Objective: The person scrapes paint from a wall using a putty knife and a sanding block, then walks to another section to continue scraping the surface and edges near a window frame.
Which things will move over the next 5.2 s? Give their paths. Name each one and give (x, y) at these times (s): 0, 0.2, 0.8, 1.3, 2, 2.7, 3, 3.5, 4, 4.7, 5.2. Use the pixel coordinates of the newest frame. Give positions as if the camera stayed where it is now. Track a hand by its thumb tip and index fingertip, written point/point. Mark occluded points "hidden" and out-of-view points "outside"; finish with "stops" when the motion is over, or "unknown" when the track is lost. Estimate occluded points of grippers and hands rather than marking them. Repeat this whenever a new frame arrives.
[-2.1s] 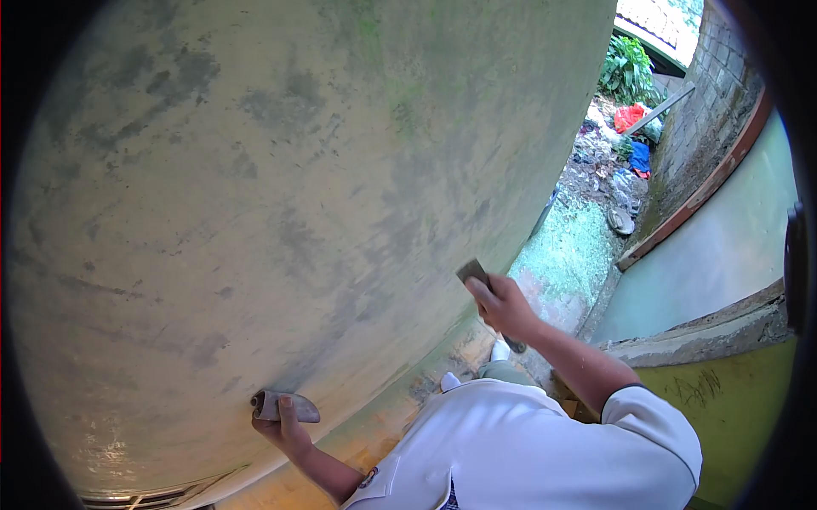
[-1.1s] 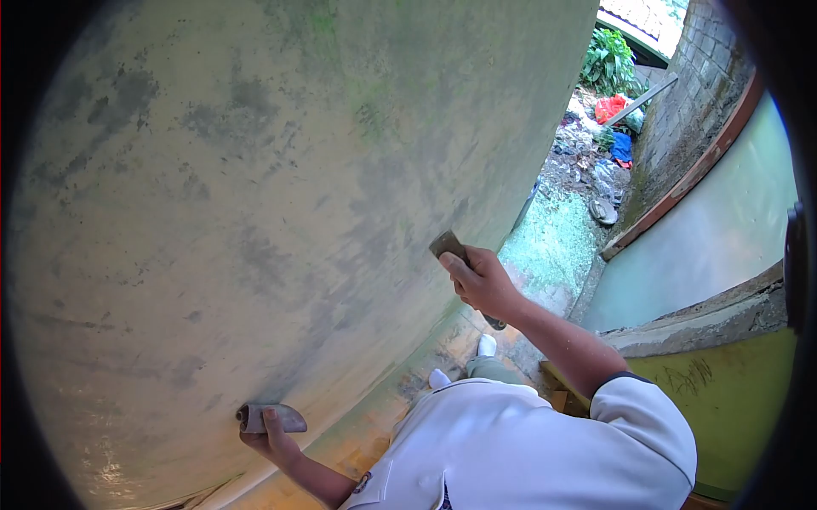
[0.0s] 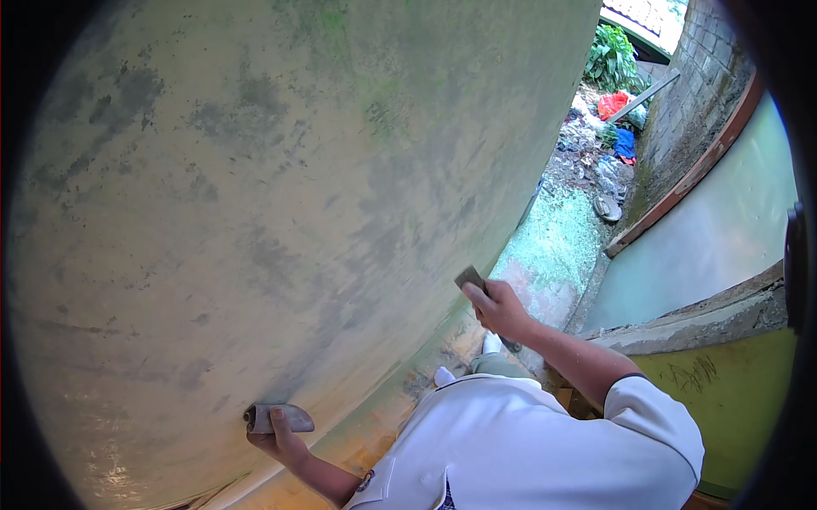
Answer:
putty knife with dark green handle: (490, 309) (476, 275) (480, 317) (466, 281) (484, 295) (472, 286) (473, 278) (478, 287) (479, 307) (481, 280) (487, 296)
right hand: (465, 285)/(473, 305) (456, 251)/(465, 274) (458, 288)/(468, 310) (446, 255)/(457, 278) (458, 266)/(472, 289) (449, 261)/(464, 286) (449, 252)/(464, 278) (452, 265)/(466, 289) (452, 279)/(461, 294) (457, 254)/(468, 276) (458, 268)/(471, 287)

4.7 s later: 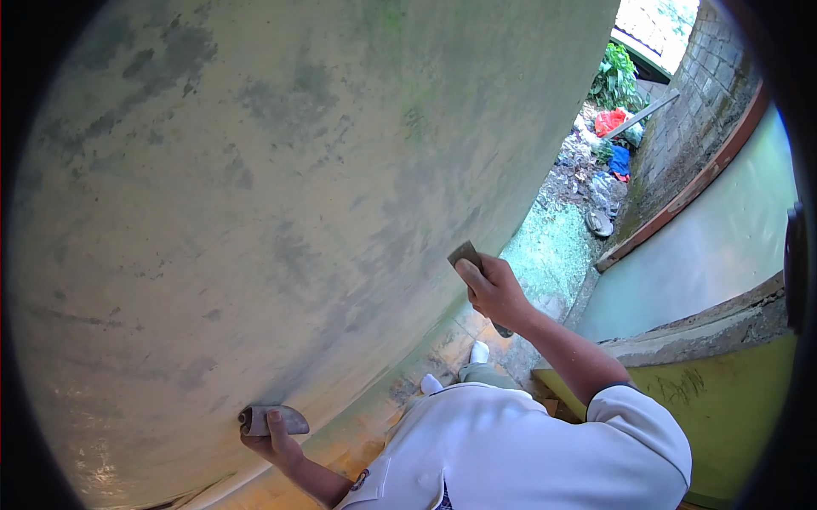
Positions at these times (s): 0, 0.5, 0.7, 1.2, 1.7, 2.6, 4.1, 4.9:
putty knife with dark green handle: (483, 288) (486, 305) (474, 284) (489, 299) (484, 300) (459, 298) (523, 284) (520, 295)
rolled gray-brown sandpaper: (273, 419) (273, 421) (274, 420) (275, 420) (275, 420) (271, 420) (467, 347) (433, 403)
left hand: (268, 410)/(261, 413) (268, 409)/(259, 412) (271, 409)/(261, 411) (268, 408)/(259, 413) (269, 410)/(264, 415) (263, 410)/(255, 412) (458, 353)/(464, 337) (424, 414)/(421, 397)
right hand: (460, 262)/(469, 284) (460, 276)/(470, 295) (450, 257)/(460, 279) (465, 269)/(473, 290) (459, 274)/(468, 293) (432, 275)/(443, 294) (523, 294)/(519, 280) (528, 307)/(532, 285)

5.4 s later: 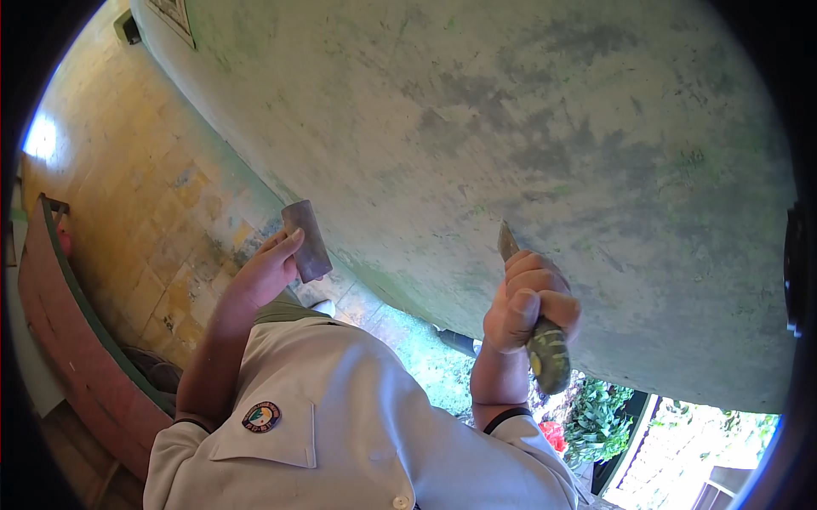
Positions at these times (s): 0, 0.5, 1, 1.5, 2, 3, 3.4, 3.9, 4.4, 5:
putty knife with dark green handle: (529, 296) (530, 302) (530, 315) (530, 314) (527, 328) (529, 318) (531, 327) (532, 343) (520, 329) (498, 294)
right hand: (522, 290)/(533, 298) (522, 294)/(531, 303) (512, 313)/(524, 316) (514, 326)/(522, 332) (499, 336)/(522, 343) (502, 311)/(522, 325) (518, 341)/(528, 341) (502, 339)/(518, 353) (488, 324)/(513, 336) (468, 302)/(491, 315)

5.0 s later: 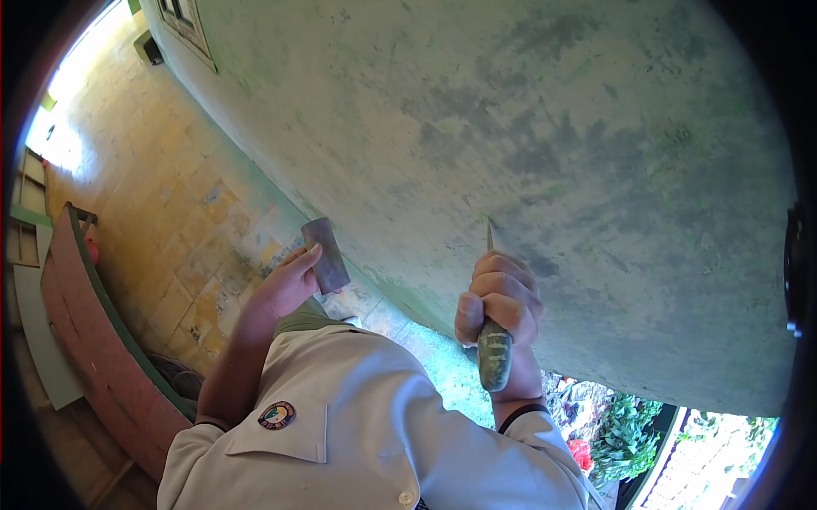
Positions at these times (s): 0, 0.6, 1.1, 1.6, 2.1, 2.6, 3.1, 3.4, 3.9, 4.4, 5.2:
putty knife with dark green handle: (493, 293) (498, 315) (495, 311) (490, 301) (492, 317) (492, 312) (491, 302) (493, 279) (493, 298) (490, 292) (492, 316)
right hand: (462, 301)/(486, 314) (458, 319)/(490, 329) (462, 316)/(487, 329) (460, 300)/(484, 316) (456, 321)/(484, 338) (454, 299)/(483, 317) (456, 309)/(482, 324) (465, 272)/(487, 288) (457, 296)/(483, 309) (455, 287)/(480, 303) (455, 325)/(483, 333)

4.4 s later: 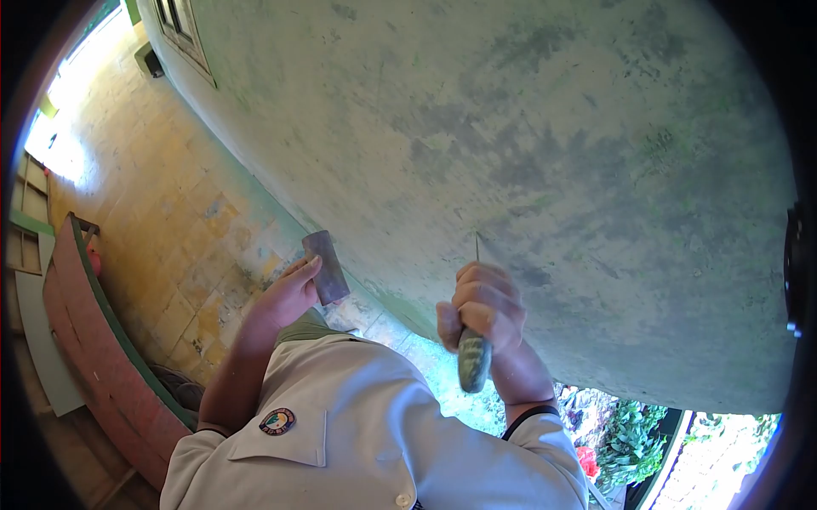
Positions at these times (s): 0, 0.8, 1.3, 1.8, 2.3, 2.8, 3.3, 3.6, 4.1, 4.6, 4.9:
putty knife with dark green handle: (477, 303) (479, 327) (485, 336) (481, 327) (481, 316) (498, 344) (499, 338) (505, 333) (494, 323) (478, 297) (474, 287)
right hand: (444, 300)/(468, 315) (443, 336)/(471, 344) (445, 353)/(478, 355) (443, 320)/(470, 329) (442, 324)/(469, 332) (461, 354)/(488, 365) (462, 344)/(489, 356) (465, 339)/(492, 345) (453, 326)/(484, 333) (441, 297)/(466, 306) (439, 276)/(465, 290)

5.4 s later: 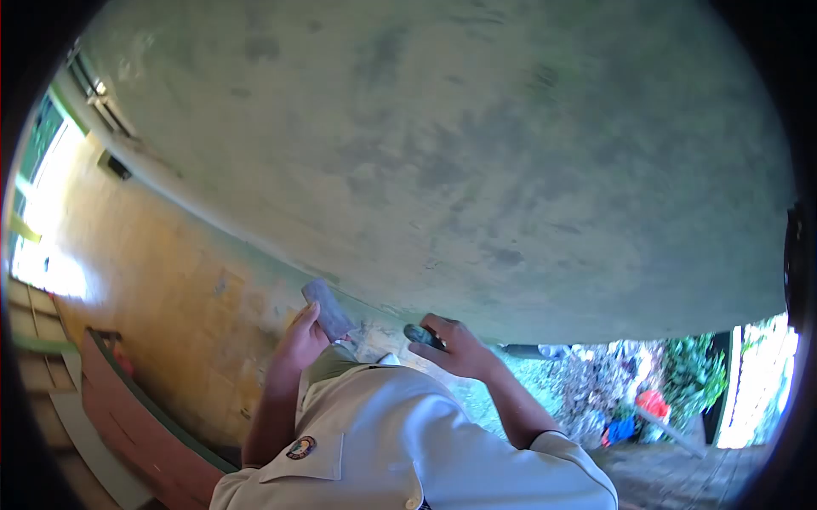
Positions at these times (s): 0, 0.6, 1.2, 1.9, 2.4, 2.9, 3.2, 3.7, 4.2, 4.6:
putty knife with dark green handle: (435, 342) (553, 379) (462, 320) (478, 292) (492, 282) (474, 306) (479, 299) (462, 319) (467, 298) (471, 295)
rolled gray-brown sandpaper: (328, 310) (355, 222) (349, 203) (330, 208) stops
left hand: (312, 302)/(330, 298) (356, 241)/(357, 213) (347, 227)/(354, 183) (294, 235)/(350, 200) (304, 233)/(355, 199) (297, 239)/(344, 208) (303, 238)/(348, 209) (299, 241)/(342, 215) stops
right hand: (419, 346)/(433, 331) (541, 409)/(551, 373) (465, 310)/(451, 299) (503, 271)/(471, 288) (520, 264)/(484, 282) (502, 284)/(471, 302) (510, 273)/(477, 293) (493, 290)/(461, 313) (495, 272)/(461, 298) (509, 262)/(475, 285)

